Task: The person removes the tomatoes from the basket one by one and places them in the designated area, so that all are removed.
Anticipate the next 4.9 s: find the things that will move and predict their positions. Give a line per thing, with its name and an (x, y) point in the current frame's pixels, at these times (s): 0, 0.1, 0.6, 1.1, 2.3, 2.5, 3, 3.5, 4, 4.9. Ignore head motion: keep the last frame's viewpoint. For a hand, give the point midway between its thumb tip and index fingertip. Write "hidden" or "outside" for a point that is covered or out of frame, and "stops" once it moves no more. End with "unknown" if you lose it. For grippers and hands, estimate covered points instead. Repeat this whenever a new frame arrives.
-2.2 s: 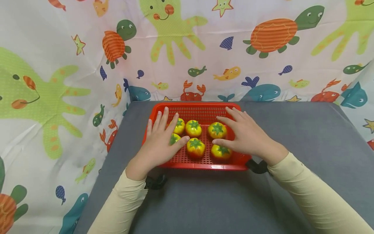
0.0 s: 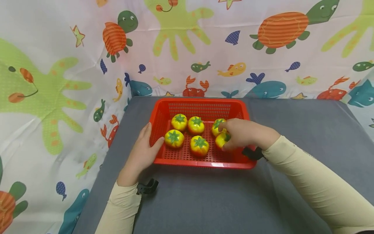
yellow-red toy tomato: (224, 141) (224, 137) (234, 123) (259, 110) (263, 124) stops
right hand: (221, 141) (222, 138) (230, 125) (253, 112) (259, 123) (259, 124) (259, 124) (261, 118) (250, 112) (221, 113)

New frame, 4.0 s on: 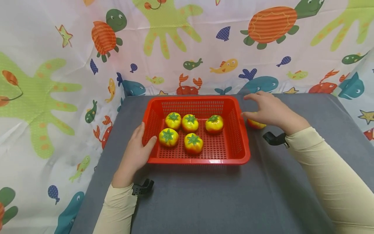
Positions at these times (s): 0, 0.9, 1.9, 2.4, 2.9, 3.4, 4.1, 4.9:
yellow-red toy tomato: (214, 124) (214, 124) (212, 123) (212, 123) (212, 122) (210, 119) (221, 120) (242, 116)
right hand: (243, 108) (214, 110) (210, 123) (211, 123) (210, 122) (208, 122) (218, 123) (237, 118)

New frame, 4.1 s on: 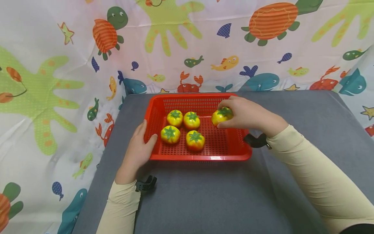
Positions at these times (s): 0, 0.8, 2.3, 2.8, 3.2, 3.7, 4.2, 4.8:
yellow-red toy tomato: (222, 117) (244, 113) (264, 123) (264, 126) (264, 129) stops
right hand: (219, 120) (239, 115) (258, 124) (258, 127) (258, 130) (259, 132) (260, 132) (256, 125)

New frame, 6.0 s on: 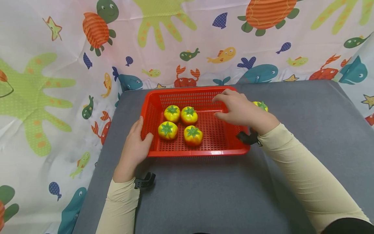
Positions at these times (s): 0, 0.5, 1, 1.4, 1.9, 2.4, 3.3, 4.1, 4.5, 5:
yellow-red toy tomato: (193, 136) (193, 136) (193, 136) (193, 136) (192, 136) (193, 136) (192, 133) (195, 130) (203, 126) (223, 122)
right hand: (215, 111) (199, 113) (192, 120) (188, 127) (189, 133) (191, 137) (189, 132) (194, 129) (201, 126) (221, 121)

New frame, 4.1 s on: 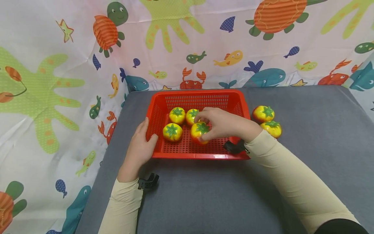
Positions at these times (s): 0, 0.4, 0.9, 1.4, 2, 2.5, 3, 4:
yellow-red toy tomato: (200, 133) (208, 129) (230, 125) (248, 125) (271, 130) (277, 142) (276, 149) (276, 149)
right hand: (199, 132) (207, 129) (227, 124) (244, 124) (268, 128) (273, 139) (273, 147) (272, 150)

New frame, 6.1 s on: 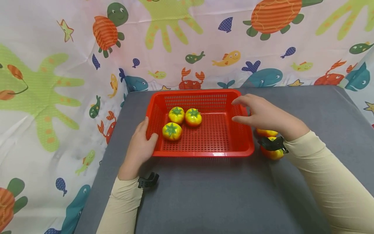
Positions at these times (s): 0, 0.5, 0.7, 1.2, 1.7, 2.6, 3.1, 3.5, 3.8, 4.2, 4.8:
yellow-red toy tomato: (193, 117) (193, 117) (193, 117) (193, 117) (193, 117) (194, 116) (200, 114) (206, 110) (214, 107) (227, 102) (253, 98)
right hand: (233, 113) (219, 111) (212, 111) (197, 111) (191, 113) (193, 116) (198, 114) (204, 110) (212, 108) (224, 102) (249, 97)

